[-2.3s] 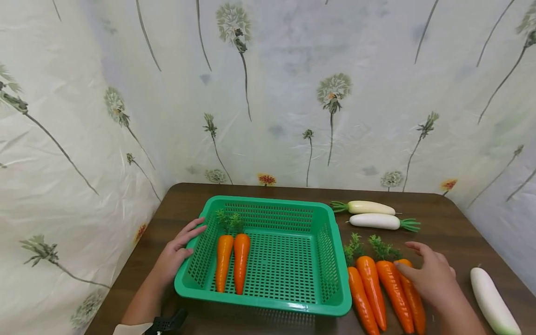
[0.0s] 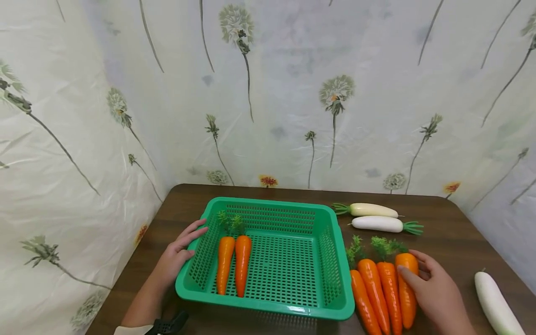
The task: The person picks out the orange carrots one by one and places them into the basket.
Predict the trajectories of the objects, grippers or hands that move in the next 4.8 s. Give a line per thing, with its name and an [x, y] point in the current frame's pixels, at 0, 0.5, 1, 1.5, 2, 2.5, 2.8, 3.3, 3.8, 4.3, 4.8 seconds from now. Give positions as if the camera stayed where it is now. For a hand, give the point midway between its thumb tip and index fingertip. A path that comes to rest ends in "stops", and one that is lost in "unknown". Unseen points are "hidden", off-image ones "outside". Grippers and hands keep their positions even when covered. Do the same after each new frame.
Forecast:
orange carrot: [407, 287] [404, 282] [397, 279] [380, 272] [366, 261] [346, 252] [328, 252] [309, 255] [289, 247] [274, 244] [264, 249]
right hand: [409, 252] [410, 247] [403, 245] [388, 238] [375, 229] [354, 219] [336, 219] [314, 221] [297, 216] [282, 217] [272, 223]

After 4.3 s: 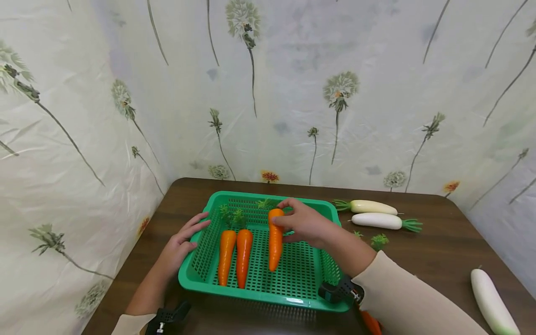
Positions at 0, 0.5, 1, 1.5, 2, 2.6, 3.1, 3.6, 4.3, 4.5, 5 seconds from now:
orange carrot: [276, 238] [266, 243] [265, 249] [265, 254] [266, 255] [260, 259] stops
right hand: [284, 212] [274, 218] [273, 224] [274, 228] [274, 229] [275, 231] [276, 228] [279, 220] [296, 222] [301, 223] [316, 227]

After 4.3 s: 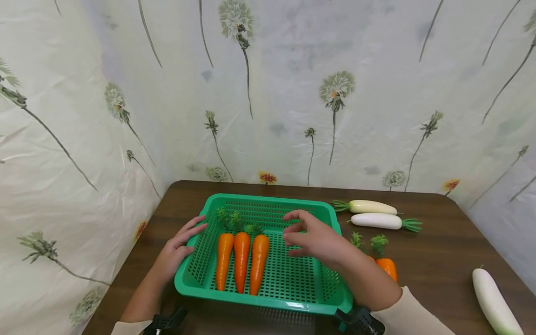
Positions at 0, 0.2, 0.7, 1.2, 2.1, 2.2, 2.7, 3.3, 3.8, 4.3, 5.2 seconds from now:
orange carrot: [389, 270] [389, 270] [389, 270] [389, 270] [389, 270] [389, 270] [389, 270] [389, 270] [391, 292] [390, 292] [391, 287]
right hand: [293, 224] [298, 225] [314, 229] [335, 229] [366, 240] [368, 241] [379, 247] [394, 254] [389, 260] [388, 261] [392, 255]

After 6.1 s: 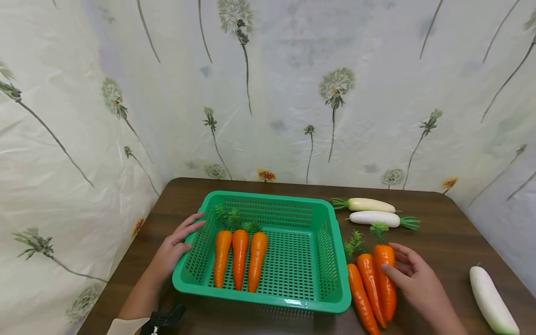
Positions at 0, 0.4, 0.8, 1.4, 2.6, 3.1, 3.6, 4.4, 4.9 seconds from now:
orange carrot: [387, 281] [379, 275] [373, 265] [357, 249] [312, 239] [304, 237] [291, 237] [274, 237] [273, 244]
right hand: [391, 249] [385, 246] [379, 236] [363, 219] [316, 211] [311, 210] [298, 211] [284, 212] [282, 219]

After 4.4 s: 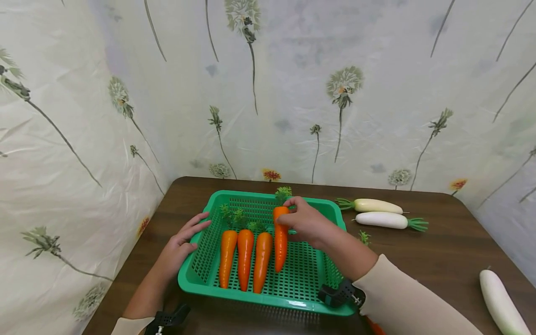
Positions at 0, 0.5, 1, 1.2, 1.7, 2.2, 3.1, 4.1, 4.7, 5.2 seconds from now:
orange carrot: [281, 238] [279, 245] [279, 256] [280, 260] stops
right hand: [290, 212] [288, 219] [286, 230] [285, 234] [286, 235] [286, 237] [288, 223] [309, 221] [329, 225] [351, 222]

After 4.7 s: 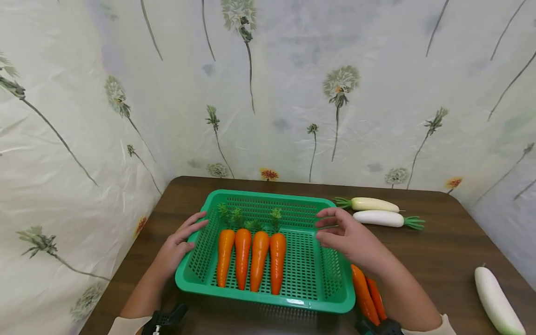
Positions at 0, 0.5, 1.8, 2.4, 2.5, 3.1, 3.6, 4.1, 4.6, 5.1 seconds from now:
orange carrot: [375, 294] [375, 294] [375, 294] [375, 294] [375, 294] [377, 289] [376, 288] [378, 287] stops
right hand: [326, 223] [347, 220] [367, 245] [377, 245] [378, 246] [374, 256] [374, 256] [377, 255] stops

